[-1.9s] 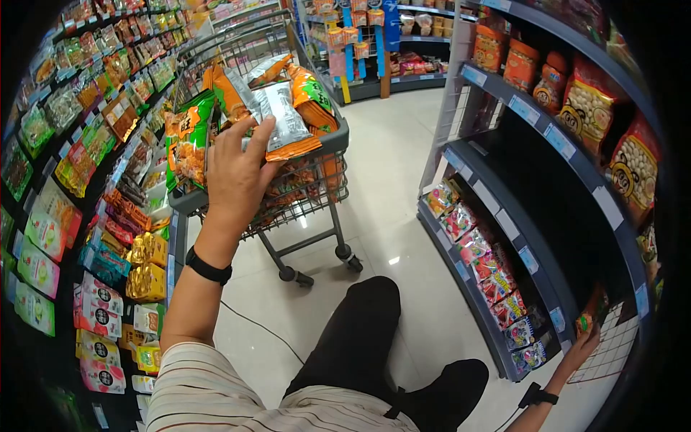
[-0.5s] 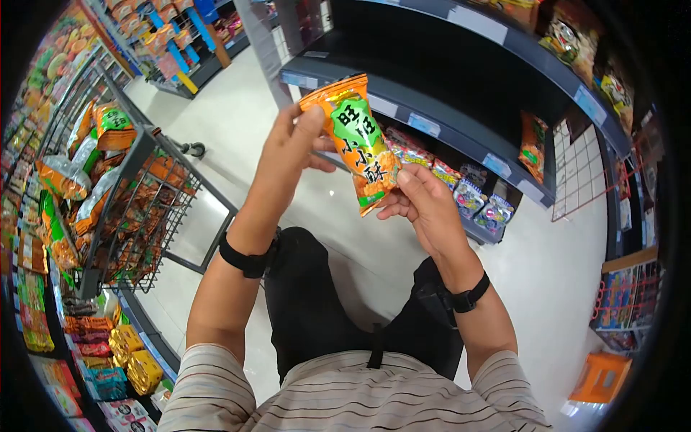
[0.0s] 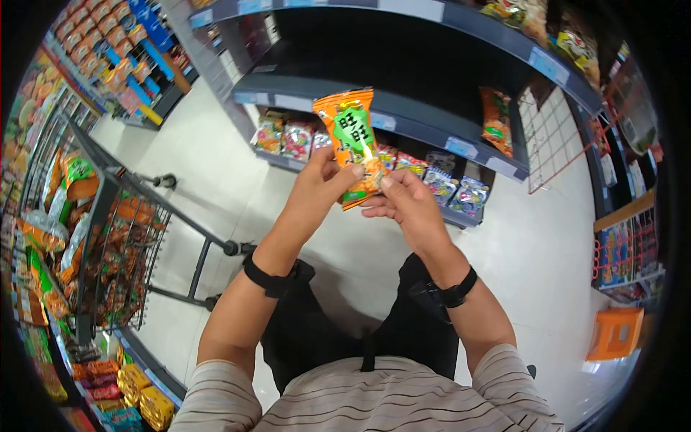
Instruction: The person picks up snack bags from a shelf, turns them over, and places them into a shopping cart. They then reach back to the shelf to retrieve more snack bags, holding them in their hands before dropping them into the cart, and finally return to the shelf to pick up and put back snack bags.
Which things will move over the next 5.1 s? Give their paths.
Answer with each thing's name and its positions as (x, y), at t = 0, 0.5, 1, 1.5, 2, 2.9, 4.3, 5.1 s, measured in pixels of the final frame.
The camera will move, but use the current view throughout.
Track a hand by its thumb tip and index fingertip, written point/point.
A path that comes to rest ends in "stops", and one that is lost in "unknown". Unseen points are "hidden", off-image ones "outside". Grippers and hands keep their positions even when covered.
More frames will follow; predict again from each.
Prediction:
orange snack bag with green label: (353, 146) (440, 104) (464, 108) (468, 108) stops
orange snack bag with green label: hidden hidden hidden hidden hidden (35, 239) (377, 122) (433, 80)
left hand: (358, 166)/(347, 150) (449, 113)/(442, 108) (470, 109)/(454, 103) (468, 111)/(454, 97) (244, 178)/(227, 153) (59, 237)/(29, 250) (359, 192)/(359, 144) (436, 94)/(426, 100)
right hand: (387, 177)/(380, 180) (515, 157)/(519, 149) (506, 161)/(514, 147) (509, 163)/(515, 146) (509, 161)/(515, 146) (431, 144)/(431, 126) (378, 147)/(365, 134) (462, 143)/(466, 130)

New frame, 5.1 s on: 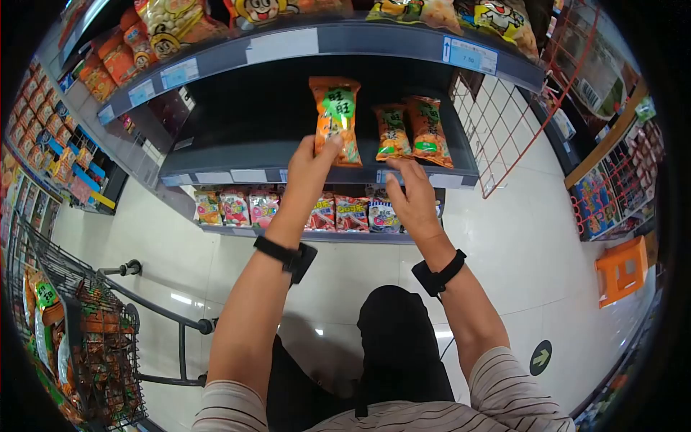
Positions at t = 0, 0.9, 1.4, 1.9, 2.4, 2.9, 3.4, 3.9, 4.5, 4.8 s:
orange snack bag with green label: (336, 120) (353, 139) stops
left hand: (340, 139)/(336, 145) (270, 221)/(247, 198) unknown
right hand: (387, 181)/(389, 163) (397, 185)/(395, 166) (194, 287)/(176, 275) (228, 315)/(213, 303) (340, 256)/(337, 250) (541, 255)/(525, 242) unknown

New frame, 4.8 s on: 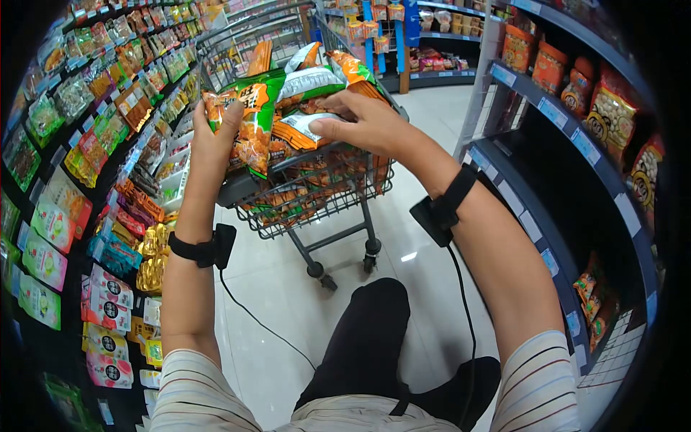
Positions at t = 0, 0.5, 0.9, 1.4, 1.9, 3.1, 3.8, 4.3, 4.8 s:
green snack bag with orange label: (250, 119) (246, 126) (245, 123) (241, 130) (255, 123) (298, 129) (420, 103) (520, 260) (541, 303)
green snack bag with orange label: hidden hidden hidden hidden hidden (253, 114) (353, 92) (494, 249) (520, 273)
left hand: (238, 103)/(203, 103) (229, 112)/(212, 106) (227, 110)/(231, 113) (222, 114)/(203, 113) (240, 111)/(246, 116) (286, 123)/(224, 87) (399, 143)/(328, 43) (503, 237)/(497, 219) (527, 255)/(523, 251)
right hand: (313, 128)/(328, 106) (349, 136)/(363, 126) (401, 144)/(408, 120) (401, 149)/(405, 125) (429, 164)/(435, 142) (340, 147)/(335, 126) (431, 137)/(420, 98) (531, 262)/(522, 249) (551, 305)/(541, 294)

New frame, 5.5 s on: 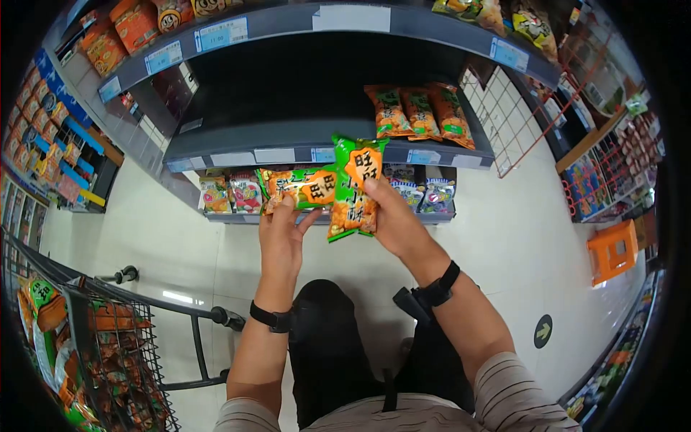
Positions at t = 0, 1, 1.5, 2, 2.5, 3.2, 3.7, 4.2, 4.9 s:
green snack bag with orange label: (355, 187) (393, 143) (450, 136) (430, 131) (423, 129) (486, 119) (457, 114) (383, 111) (459, 76)
green snack bag with orange label: (299, 188) (351, 164) (353, 99) (354, 98) (358, 98) (357, 100) (354, 102) (341, 89) (348, 96)
left hand: (288, 195)/(290, 183) (336, 172)/(335, 175) (355, 104)/(352, 114) (357, 105)/(346, 105) (361, 109)/(343, 110) (363, 109)/(340, 112) (357, 108)/(331, 111) (344, 101)/(325, 107) (350, 103)/(327, 103)
right hand: (368, 179)/(347, 165) (405, 134)/(390, 127) (462, 133)/(447, 126) (438, 136)/(430, 129) (434, 134)/(420, 127) (481, 127)/(481, 125) (460, 117)/(453, 118) (386, 118)/(382, 114) (461, 73)/(459, 70)

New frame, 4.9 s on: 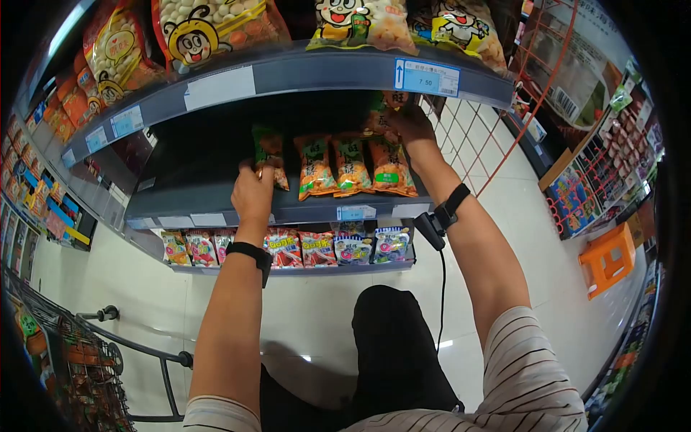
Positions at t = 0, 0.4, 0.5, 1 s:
green snack bag with orange label: (387, 114) (403, 124) (406, 134) (465, 227)
right hand: (388, 111)/(388, 107) (408, 126)/(407, 124) (412, 133)/(411, 135) (477, 225)/(476, 229)

